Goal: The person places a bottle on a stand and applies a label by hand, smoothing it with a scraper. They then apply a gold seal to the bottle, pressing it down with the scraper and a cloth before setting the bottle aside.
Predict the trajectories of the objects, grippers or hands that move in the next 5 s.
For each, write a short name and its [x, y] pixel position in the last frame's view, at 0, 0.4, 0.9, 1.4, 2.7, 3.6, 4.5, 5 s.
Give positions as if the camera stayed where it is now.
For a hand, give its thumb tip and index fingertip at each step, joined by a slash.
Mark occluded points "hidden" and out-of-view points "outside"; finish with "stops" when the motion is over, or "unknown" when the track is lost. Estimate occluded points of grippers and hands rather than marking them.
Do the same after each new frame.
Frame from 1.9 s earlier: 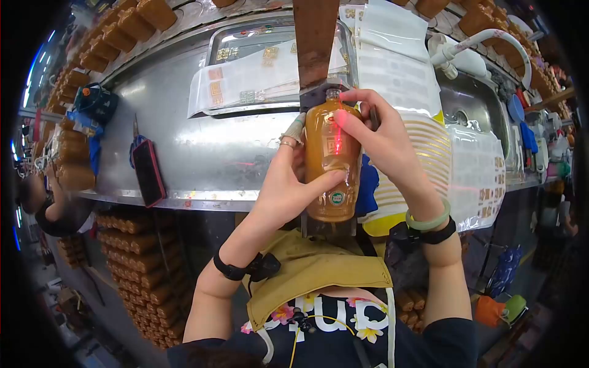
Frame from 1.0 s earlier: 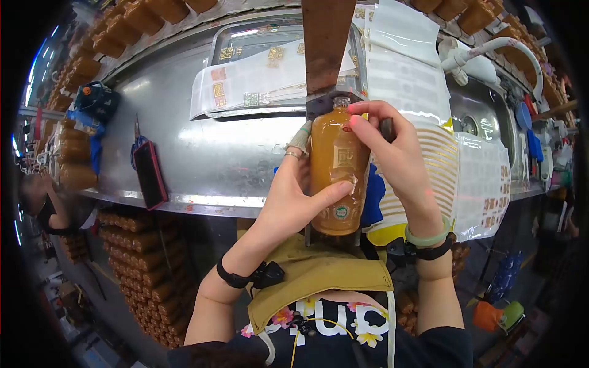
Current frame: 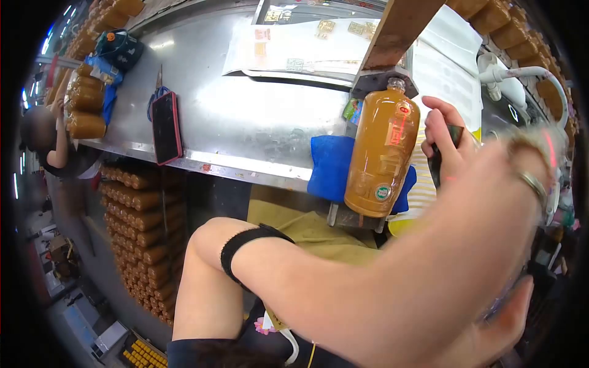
amber ceramic bottle: [382, 152] [393, 147] stops
dark green scraper: [444, 147] [440, 122] [436, 124] [433, 148] [433, 147] [435, 117] [439, 125] [438, 124]
left hand: [468, 231]/[455, 145] [394, 145]/[363, 93] [397, 150]/[368, 96] [392, 130]/[370, 91] [391, 130]/[368, 91] [401, 138]/[373, 90] [396, 105]/[379, 87] [397, 102]/[383, 87]
right hand: [428, 114]/[429, 109] [412, 106]/[407, 101] [403, 113]/[405, 102] [402, 137]/[416, 109] [402, 136]/[414, 108] [400, 106]/[408, 101] [413, 110]/[409, 104] [408, 109]/[407, 103]

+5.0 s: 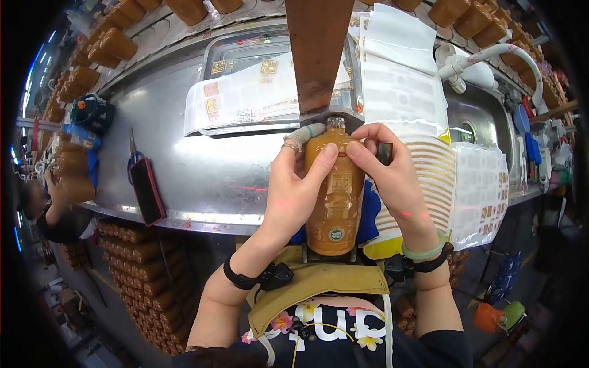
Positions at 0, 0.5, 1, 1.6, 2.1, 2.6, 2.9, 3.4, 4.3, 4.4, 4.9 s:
dark green scraper: [385, 154] [353, 148] [386, 124] [380, 171] [382, 197] [384, 179] [338, 198] [330, 244] [392, 176] [397, 177] [403, 162]
left hand: [333, 147]/[322, 129] [303, 142]/[317, 132] [304, 155]/[316, 140] [329, 172]/[310, 135] [339, 208]/[308, 148] [313, 188]/[307, 152] [301, 185]/[308, 157] [313, 193]/[307, 158] [342, 220]/[341, 172] [327, 216]/[328, 172] [338, 195]/[338, 145]
right hand: [348, 148]/[350, 139] [369, 134]/[357, 120] [395, 110]/[378, 97] [342, 172]/[355, 137] [346, 205]/[365, 150] [385, 177]/[389, 141] [362, 211]/[349, 208] [358, 250]/[346, 246] [398, 176]/[409, 154] [403, 178]/[413, 156] [411, 159]/[412, 132]

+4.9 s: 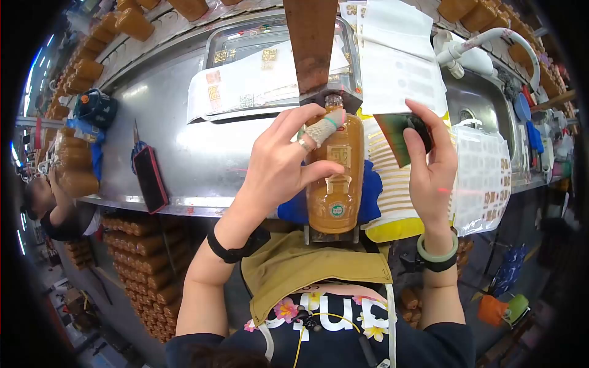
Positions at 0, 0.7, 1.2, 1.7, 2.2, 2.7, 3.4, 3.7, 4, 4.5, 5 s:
amber ceramic bottle: [334, 168] [334, 169] [334, 169] [335, 172] [334, 169] [331, 168] [331, 173] [334, 179] [331, 181] [333, 172] [333, 171]
dark green scraper: [401, 136] [364, 161] [333, 181] [361, 117] [379, 70] [408, 130] [358, 244] [395, 208] [419, 186] [375, 161] [381, 144]
square gold seal decal: hidden hidden hidden hidden hidden hidden [275, 146] [344, 179] [367, 162] [336, 164] [337, 160]
left hand: [338, 170]/[336, 120] [240, 183]/[263, 129] [239, 188]/[274, 137] [294, 233]/[285, 155] [336, 240]/[330, 179] [261, 119]/[258, 98] [266, 148]/[244, 111] [330, 197]/[297, 139] [345, 238]/[303, 157] [336, 228]/[309, 153] [346, 188]/[317, 139]
right hand: [408, 132]/[408, 106] [320, 216]/[303, 213] [347, 180]/[338, 174] [367, 85]/[362, 67] [350, 72]/[373, 70] [376, 126]/[386, 124] [334, 230]/[335, 216] [358, 206]/[369, 183] [386, 171]/[393, 167] [354, 155]/[362, 153] [344, 142]/[361, 134]

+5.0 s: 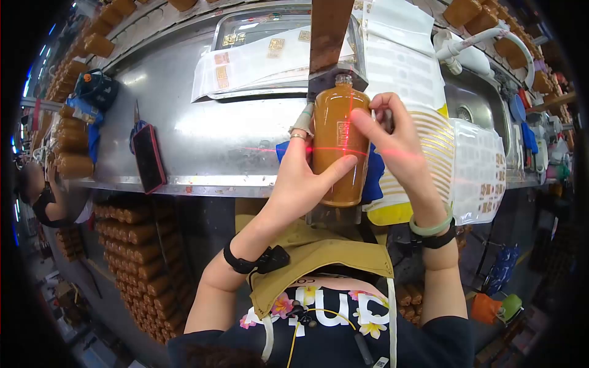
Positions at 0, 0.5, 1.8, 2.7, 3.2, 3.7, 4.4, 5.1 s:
dark green scraper: [387, 121] [382, 124] [384, 127] [357, 196] [357, 194] [356, 194] [386, 121] [404, 120]
left hand: [355, 159]/[327, 114] [350, 159]/[321, 107] [351, 160]/[321, 113] [337, 149]/[318, 112] [336, 149]/[318, 116] [337, 148]/[319, 114] [348, 157]/[320, 115] [342, 219]/[308, 124]
right hand: [353, 117]/[368, 112] [345, 119]/[365, 111] [347, 123]/[366, 113] [362, 185]/[359, 166] [360, 184]/[358, 167] [359, 185]/[358, 167] [346, 121]/[366, 104] [375, 105]/[380, 102]

